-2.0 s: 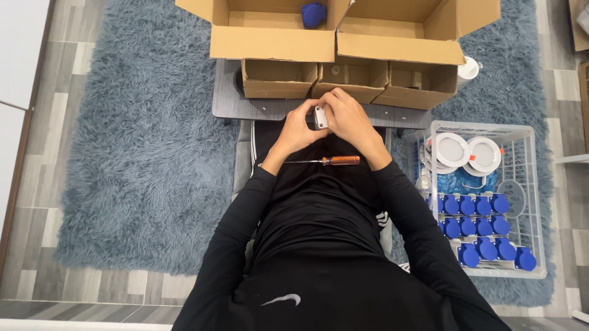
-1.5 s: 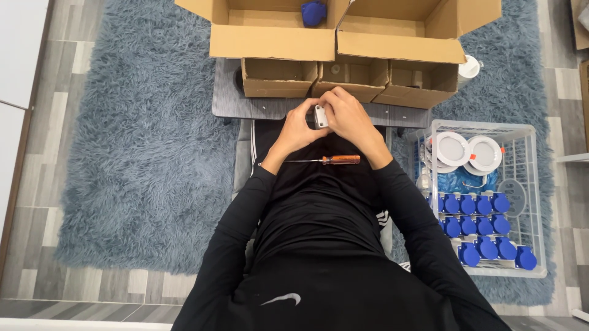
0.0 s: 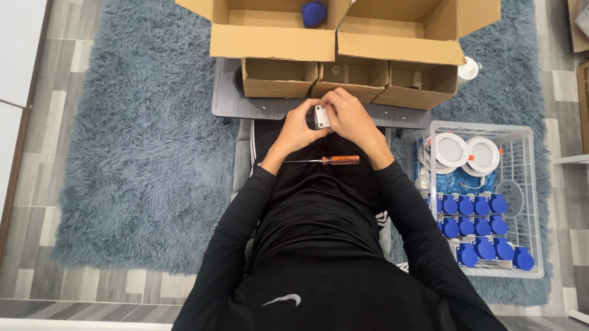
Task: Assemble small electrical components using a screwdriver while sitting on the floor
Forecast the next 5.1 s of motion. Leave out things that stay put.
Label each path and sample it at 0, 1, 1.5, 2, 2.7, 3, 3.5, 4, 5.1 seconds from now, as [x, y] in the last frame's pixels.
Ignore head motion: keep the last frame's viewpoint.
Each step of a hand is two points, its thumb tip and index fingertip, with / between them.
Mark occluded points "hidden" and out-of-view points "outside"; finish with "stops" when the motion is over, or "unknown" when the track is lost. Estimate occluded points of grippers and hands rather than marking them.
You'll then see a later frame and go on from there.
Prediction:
right hand: [328, 107]/[326, 106] [341, 119]/[337, 115] [337, 119]/[333, 117] [337, 120]/[333, 119] [336, 120]/[333, 120] [337, 120]/[333, 118] [339, 118]/[336, 117] [347, 108]/[342, 101] [341, 112]/[338, 106]

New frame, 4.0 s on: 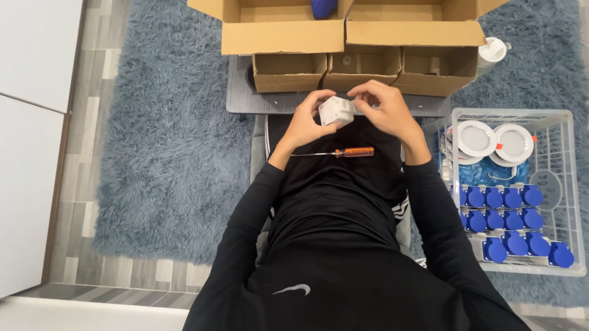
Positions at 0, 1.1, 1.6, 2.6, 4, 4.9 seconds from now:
white square socket housing: [336, 111] [333, 107] [322, 113] [342, 103] [334, 98] [336, 92]
left hand: [340, 128]/[334, 93] [332, 129]/[328, 91] [324, 107]/[335, 95] [334, 115]/[333, 85] [336, 118]/[328, 78] [323, 102]/[320, 76]
right hand: [357, 104]/[351, 97] [352, 108]/[349, 101] [348, 108]/[344, 101] [348, 108]/[348, 77] [347, 101]/[340, 74] [347, 102]/[345, 67]

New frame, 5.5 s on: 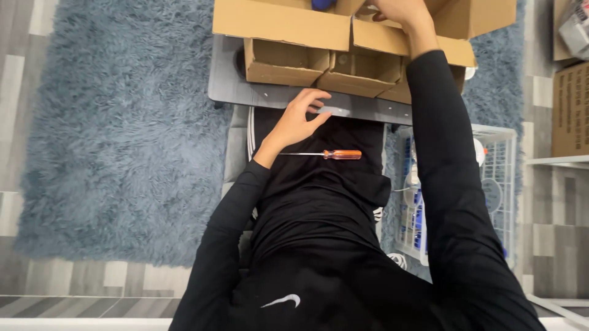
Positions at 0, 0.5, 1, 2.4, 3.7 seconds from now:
white socket with blue cap: [451, 250] [451, 250] [451, 250] [441, 211] [329, 100]
left hand: [329, 114]/[329, 97] [322, 115]/[322, 102] [330, 127]/[332, 115] [342, 157]/[338, 151] [325, 114]/[325, 89]

